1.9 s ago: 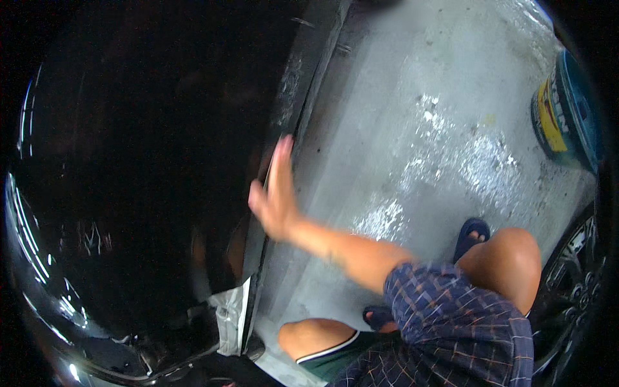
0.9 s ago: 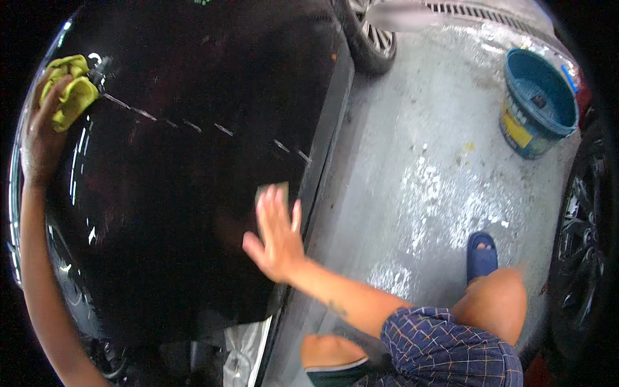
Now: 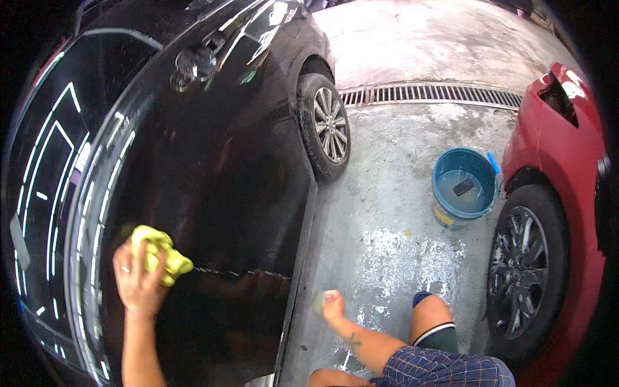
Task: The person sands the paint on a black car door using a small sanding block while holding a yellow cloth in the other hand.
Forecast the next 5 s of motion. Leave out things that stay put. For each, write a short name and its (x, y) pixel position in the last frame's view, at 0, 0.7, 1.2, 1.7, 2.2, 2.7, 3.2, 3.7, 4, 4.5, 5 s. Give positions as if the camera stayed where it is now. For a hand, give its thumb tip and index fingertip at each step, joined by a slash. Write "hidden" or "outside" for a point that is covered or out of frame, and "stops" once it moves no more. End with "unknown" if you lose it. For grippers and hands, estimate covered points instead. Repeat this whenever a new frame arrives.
small grey-green sanding block: (319, 303) (472, 257) (417, 183) (342, 110) (280, 66) (286, 75) (252, 45) (276, 70) (248, 56) (238, 44) (254, 66)
yellow cloth: (161, 254) (196, 261) (183, 65) (213, 30) (209, 34) (212, 34) (210, 36) stops
left hand: (158, 268)/(157, 248) (200, 280)/(201, 262) (180, 85)/(186, 45) (209, 36)/(208, 27) (203, 41)/(205, 30) stops
right hand: (327, 295)/(324, 294) (466, 264)/(474, 254) (498, 226)/(499, 210) (289, 75)/(294, 78) (274, 68)/(286, 75) (278, 73)/(290, 79) (249, 68)/(243, 47) (281, 85)/(263, 71) (257, 72)/(243, 57) (246, 62)/(233, 46) (262, 82)/(244, 64)

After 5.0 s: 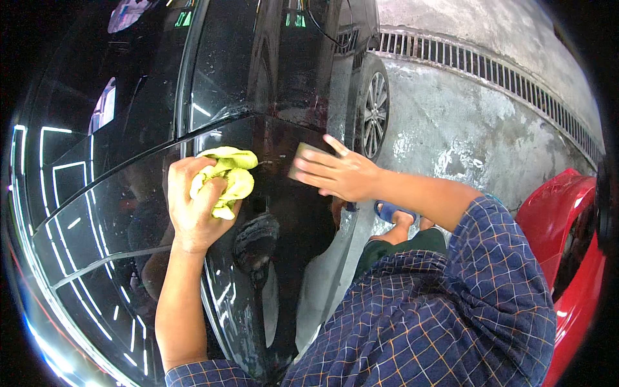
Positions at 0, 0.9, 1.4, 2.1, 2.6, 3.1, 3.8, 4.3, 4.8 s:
small grey-green sanding block: (303, 162) (355, 89) (454, 156) (517, 228) hidden hidden (460, 233) (339, 187) (328, 167)
yellow cloth: (225, 179) (239, 159) (389, 182) (511, 211) (479, 209) (466, 200) (442, 179) (204, 176) (214, 196)
left hand: (229, 192)/(222, 182) (258, 184)/(236, 173) (410, 167)/(371, 181) (516, 230)/(517, 232) (484, 224)/(484, 227) (479, 207)/(479, 216) (462, 247)/(451, 243) (335, 180)/(338, 199) (315, 156)/(330, 183)
right hand: (320, 193)/(293, 174) (379, 105)/(355, 87) (360, 173)/(377, 198) (512, 221)/(509, 224) (479, 208)/(470, 217) (469, 202)/(464, 203) (422, 171)/(421, 188) (207, 170)/(191, 222) (202, 180)/(196, 218)

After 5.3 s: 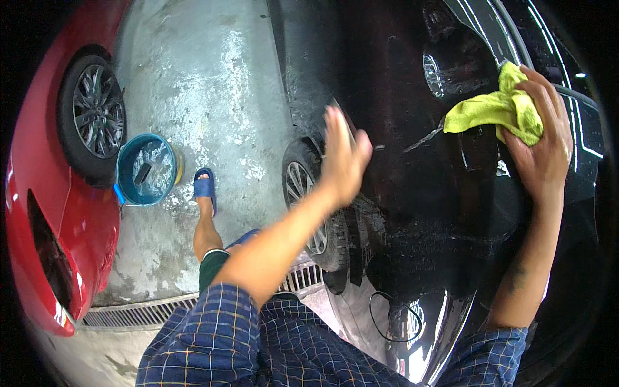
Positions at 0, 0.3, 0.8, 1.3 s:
small grey-green sanding block: (342, 118) (375, 194) (350, 150) hidden
left hand: (364, 137)/(332, 111) (395, 211)/(364, 163) (367, 163)/(336, 138) (351, 134)/(324, 128)
right hand: (512, 121)/(521, 83) (511, 127)/(504, 90) (505, 123)/(508, 97) (501, 116)/(501, 97)

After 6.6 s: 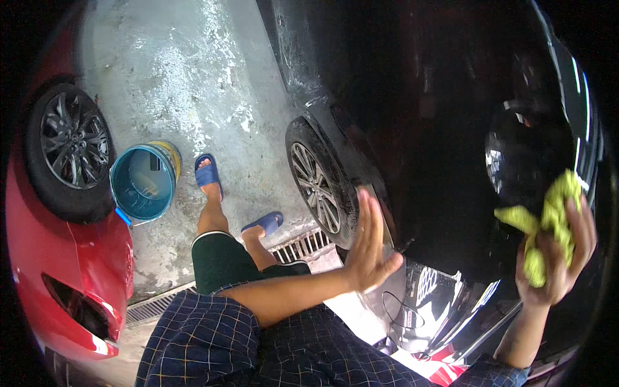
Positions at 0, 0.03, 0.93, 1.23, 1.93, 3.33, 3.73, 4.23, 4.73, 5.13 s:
small grey-green sanding block: (372, 205) (376, 200) (405, 221) hidden hidden (373, 164) (403, 214) (397, 121) (459, 123) (472, 176)
yellow cloth: (545, 227) (549, 223) (549, 190) (548, 189) (551, 181) (556, 206) (553, 212) (547, 185) (547, 187) (547, 198)
left hand: (396, 237)/(364, 181) (395, 228)/(363, 174) (425, 244)/(382, 191) (365, 141)/(327, 108) (395, 222)/(378, 190) (402, 191)/(354, 141) (426, 241)/(391, 189) (440, 181)/(384, 109) (474, 191)/(470, 125) (488, 245)/(484, 182)
right hand: (543, 233)/(553, 233) (545, 228)/(554, 229) (547, 197)/(563, 187) (545, 197)/(560, 188) (553, 186)/(568, 172) (554, 204)/(569, 207) (547, 207)/(568, 209) (547, 183)/(568, 184) (547, 186)/(567, 187) (550, 196)/(566, 195)

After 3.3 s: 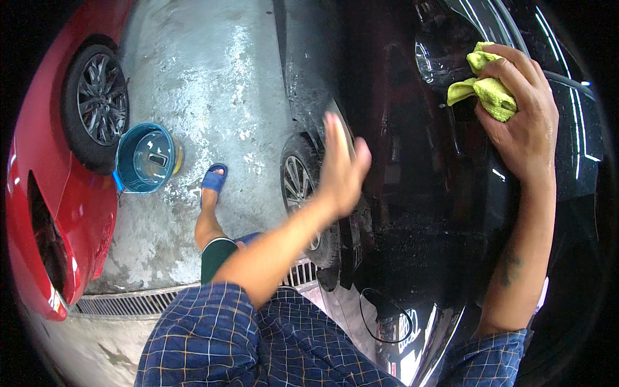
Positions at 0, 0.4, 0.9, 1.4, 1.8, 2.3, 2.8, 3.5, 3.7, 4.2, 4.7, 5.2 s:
small grey-green sanding block: (341, 127) (367, 161) (352, 78) (392, 65) (409, 94) (415, 203) (354, 79) (332, 73) (327, 71) (323, 91) (302, 59) (287, 39)
yellow cloth: (486, 85) (485, 89) (469, 75) (469, 75) (473, 81) (475, 87) (500, 78) (534, 160) (534, 160) (534, 149) (528, 133) (523, 104)
left hand: (366, 144)/(329, 116) (393, 189)/(355, 140) (393, 122)/(347, 78) (428, 130)/(404, 70) (457, 180)/(427, 106) (439, 235)/(417, 165) (373, 90)/(339, 68) (284, 42)/(293, 62) (344, 74)/(320, 72) (331, 88)/(310, 86) (298, 82)/(292, 96) (298, 53)/(288, 55)
right hand: (489, 93)/(491, 71) (485, 98)/(485, 67) (473, 80)/(480, 59) (475, 82)/(480, 61) (480, 86)/(483, 66) (484, 89)/(485, 68) (503, 90)/(502, 53) (529, 179)/(539, 134) (535, 174)/(544, 128) (529, 160)/(536, 113) (520, 141)/(525, 95) (505, 131)/(513, 86)

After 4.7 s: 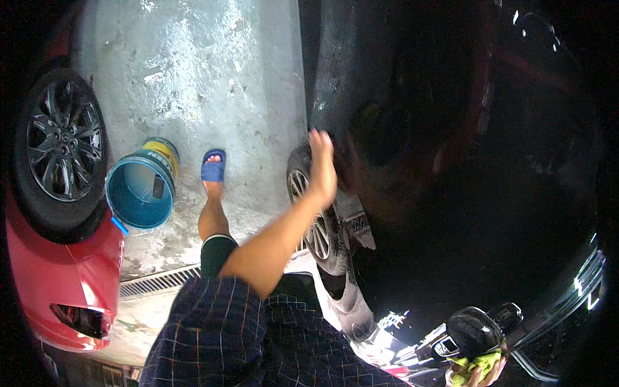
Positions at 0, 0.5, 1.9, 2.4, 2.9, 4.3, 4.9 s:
small grey-green sanding block: (344, 124) (319, 58) hidden (364, 63) (380, 116) hidden (411, 278)
yellow cloth: (474, 369) (491, 354) (493, 348) (493, 353) (492, 354) (491, 344) (493, 341)
left hand: (331, 146)/(316, 136) (337, 103)/(316, 78) (358, 50)/(340, 20) (374, 92)/(350, 42) (396, 165)/(372, 93) (396, 229)/(371, 174) (414, 308)/(424, 266)
right hand: (477, 353)/(498, 352) (475, 345)/(498, 345) (479, 335)/(508, 334) (477, 341)/(508, 341) (472, 350)/(505, 350) (481, 341)/(505, 337) (480, 343)/(504, 340)

